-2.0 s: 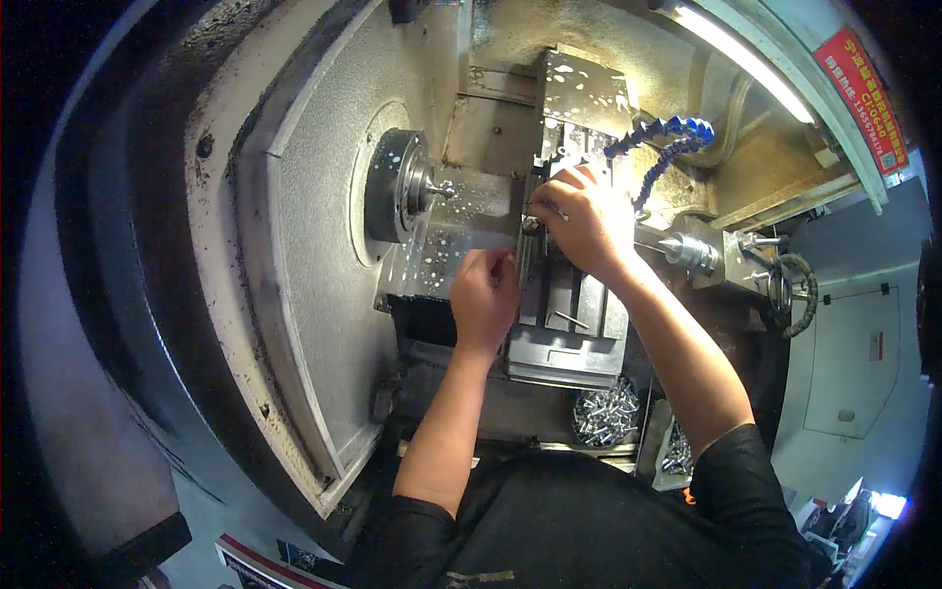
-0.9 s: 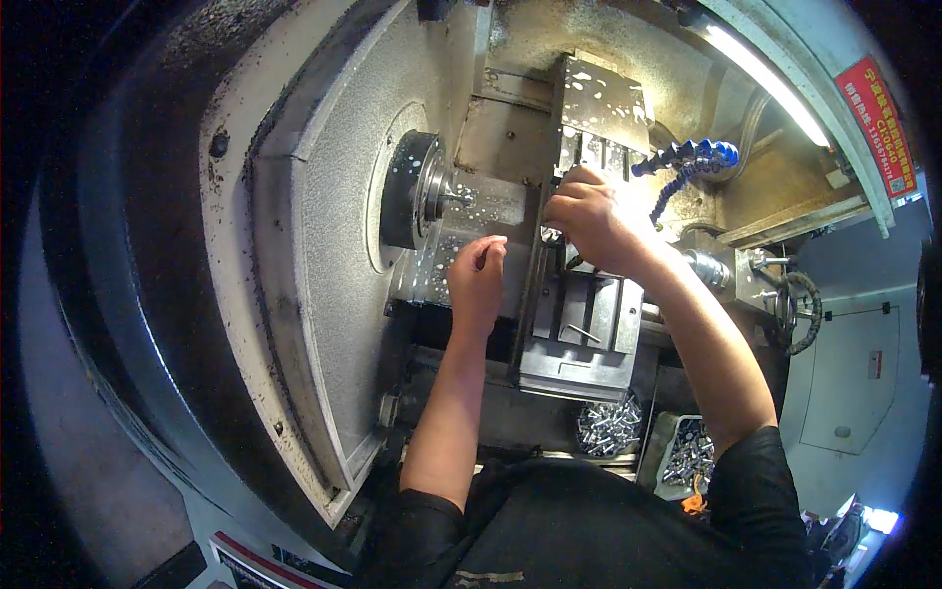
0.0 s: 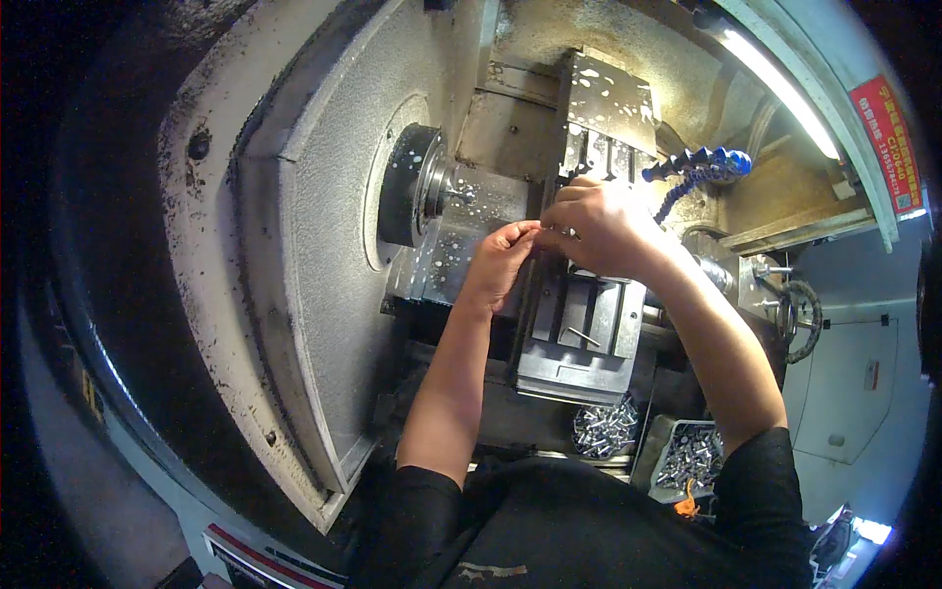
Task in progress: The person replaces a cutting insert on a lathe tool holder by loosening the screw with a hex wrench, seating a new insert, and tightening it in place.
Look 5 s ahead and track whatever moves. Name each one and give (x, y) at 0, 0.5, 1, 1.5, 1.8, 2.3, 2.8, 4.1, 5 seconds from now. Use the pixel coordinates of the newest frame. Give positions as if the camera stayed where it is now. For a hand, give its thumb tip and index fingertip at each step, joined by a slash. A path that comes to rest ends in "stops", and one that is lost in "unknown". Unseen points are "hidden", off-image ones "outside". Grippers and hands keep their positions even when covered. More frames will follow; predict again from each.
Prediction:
small L-shaped hex wrench: (565, 231) (555, 225) hidden hidden hidden hidden (623, 326) (605, 328) (605, 328)
orange air blow gun with metal nozzle: (686, 507) (686, 507) (686, 507) (686, 507) (686, 507) (686, 507) hidden (695, 501) (586, 399)
left hand: (533, 231)/(542, 225) (541, 229)/(547, 224) (542, 230)/(547, 225) (540, 229)/(544, 222) (541, 228)/(545, 221) (548, 228)/(548, 217) (489, 265)/(491, 252) (462, 302)/(462, 295) (523, 244)/(520, 232)
right hand: (565, 233)/(556, 225) (580, 226)/(575, 222) (553, 219)/(551, 213) (562, 226)/(555, 220) (556, 225)/(550, 219) (571, 223)/(566, 215) (630, 333)/(631, 328) (685, 494)/(682, 492) (591, 398)/(604, 386)

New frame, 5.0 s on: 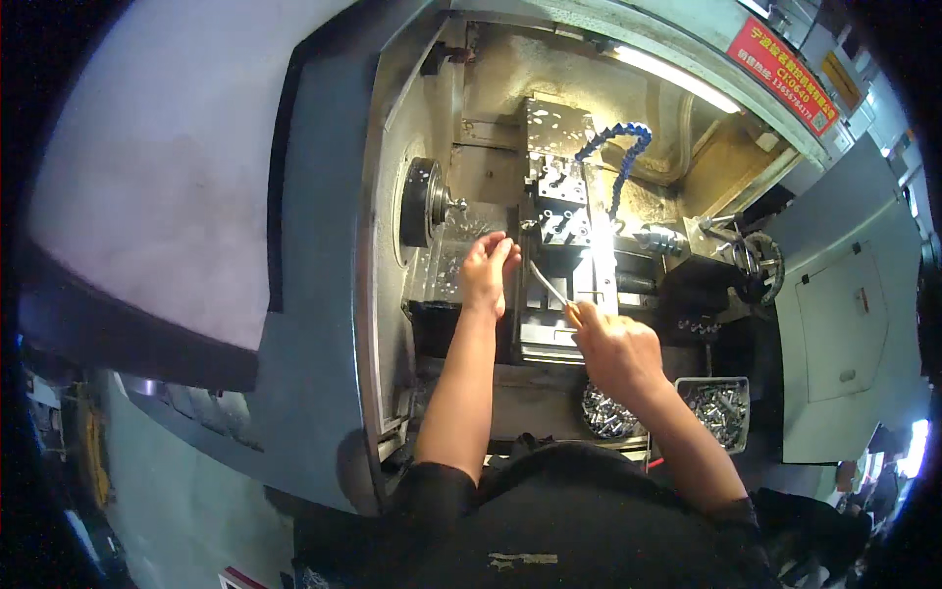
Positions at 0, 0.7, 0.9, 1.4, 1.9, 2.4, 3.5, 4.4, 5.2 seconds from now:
orange air blow gun with metal nozzle: (573, 312) (536, 256) (540, 260) (548, 259) (559, 257) (608, 269) (599, 296) (592, 289) (607, 282)
triangular cutting insert: hidden hidden hidden hidden hidden (508, 240) (519, 241) (504, 246) (525, 220)
left hand: (506, 241)/(503, 234) (506, 223)/(499, 220) (498, 228)/(490, 227) (490, 232)/(484, 232) (485, 237)/(479, 234) (494, 253)/(489, 246) (506, 256)/(501, 250) (495, 263)/(493, 251) (521, 228)/(517, 207)
right hand: (581, 330)/(588, 316) (557, 276)/(566, 269) (558, 281)/(570, 271) (561, 284)/(572, 271) (562, 290)/(569, 275) (595, 337)/(595, 304) (600, 338)/(590, 298) (603, 336)/(588, 296) (610, 336)/(607, 295)

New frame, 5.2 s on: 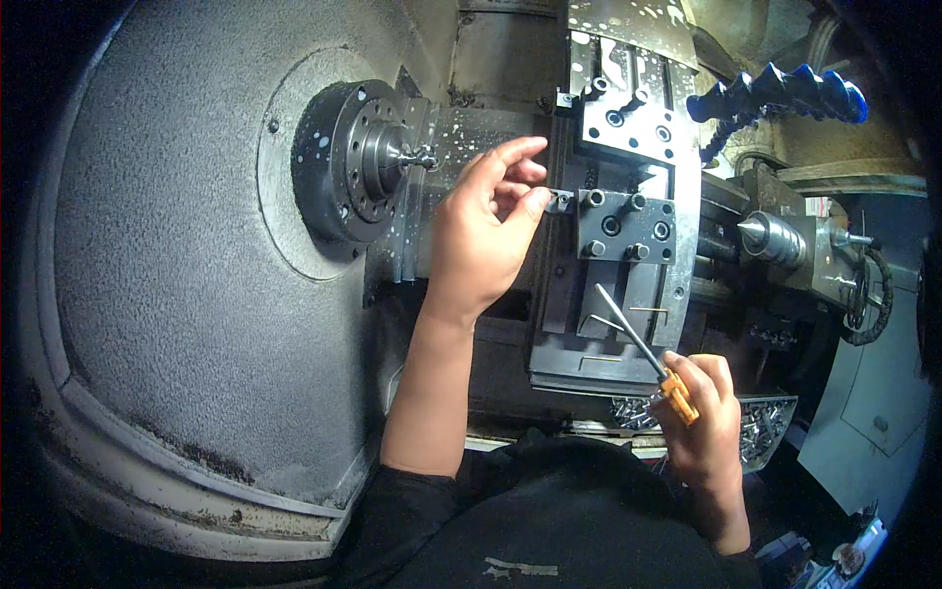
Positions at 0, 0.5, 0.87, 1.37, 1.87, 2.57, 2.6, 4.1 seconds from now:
small L-shaped hex wrench: (649, 309) (649, 309) (649, 309) (649, 309) (649, 309) (673, 317) (668, 307) (660, 298)
orange air blow gun with metal nozzle: (673, 390) (697, 394) (746, 398) (823, 473) (727, 473) (725, 484) stops
left hand: (545, 191)/(540, 150) (552, 189)/(555, 147) (548, 180)/(555, 146) (530, 176)/(520, 141) (490, 280)/(497, 284) (588, 331)/(589, 325) (592, 336)/(593, 329) (548, 179)/(549, 170)
right hand: (654, 403)/(670, 353) (674, 401)/(694, 356) (723, 409)/(740, 373) (806, 466)/(824, 448) (721, 471)/(737, 465) (671, 328)/(674, 316) (663, 309)/(666, 296) (670, 286)/(678, 277)

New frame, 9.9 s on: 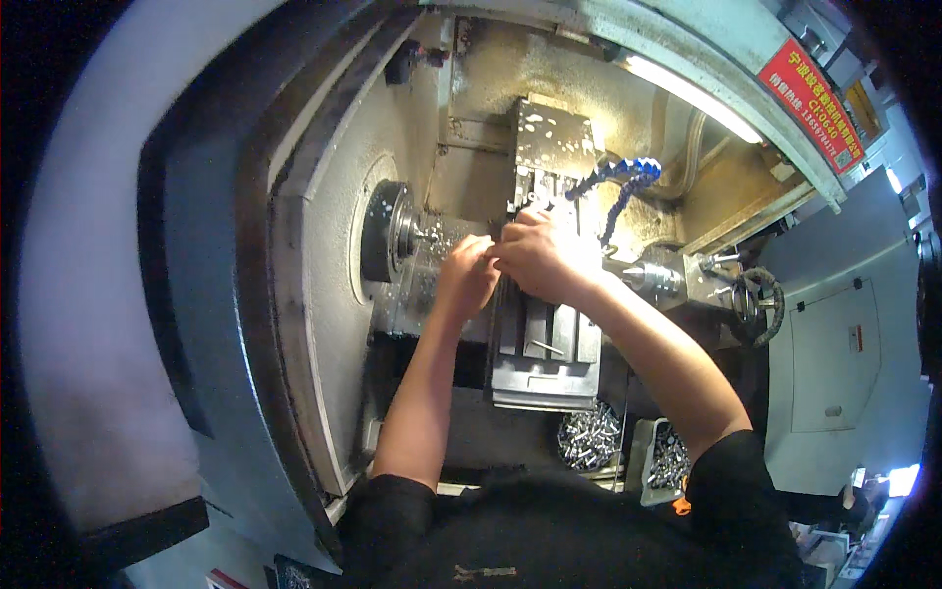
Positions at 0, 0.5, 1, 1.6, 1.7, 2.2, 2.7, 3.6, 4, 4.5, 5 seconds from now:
left hand: (496, 256)/(495, 245) (497, 267)/(494, 255) (498, 259)/(493, 255) (482, 256)/(485, 253) (481, 258)/(485, 253) (482, 266)/(482, 255) (458, 252)/(474, 250) (505, 272)/(506, 255) (503, 270)/(506, 263) stops
right hand: (502, 265)/(507, 260) (493, 269)/(495, 260) (492, 234)/(498, 237) (504, 251)/(501, 241) (506, 256)/(498, 248) (502, 257)/(491, 250) (486, 254)/(494, 248) (501, 258)/(501, 254) (504, 263)/(502, 257) (581, 308)/(582, 303) (581, 354)/(584, 340)

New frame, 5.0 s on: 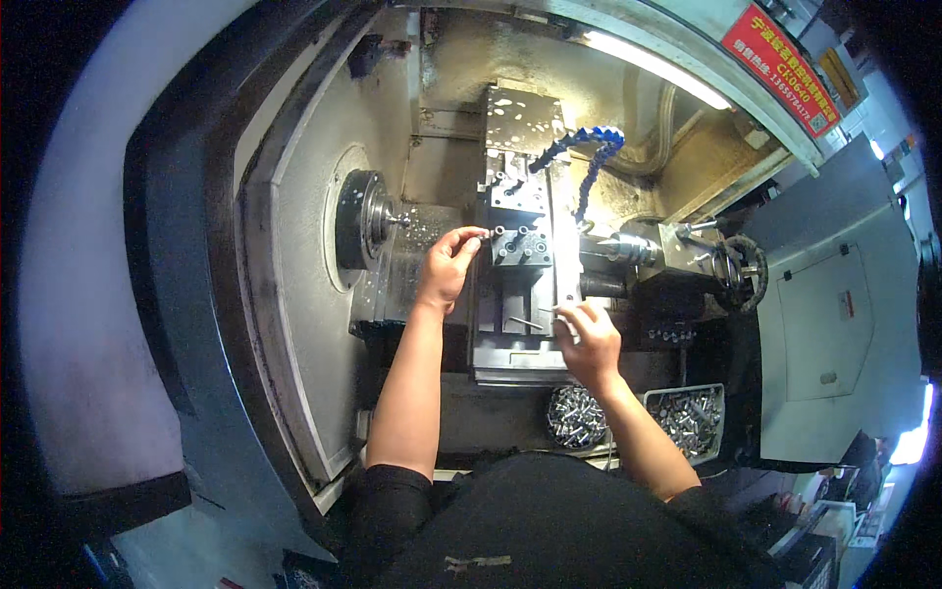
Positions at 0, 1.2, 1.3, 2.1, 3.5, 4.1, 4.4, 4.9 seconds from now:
right hand: (560, 322)/(562, 307) (503, 219)/(490, 216) (505, 220)/(493, 218) (467, 224)/(472, 226) (474, 228)/(480, 224) (494, 229)/(504, 224) (485, 216)/(487, 208) (488, 230)/(491, 224)

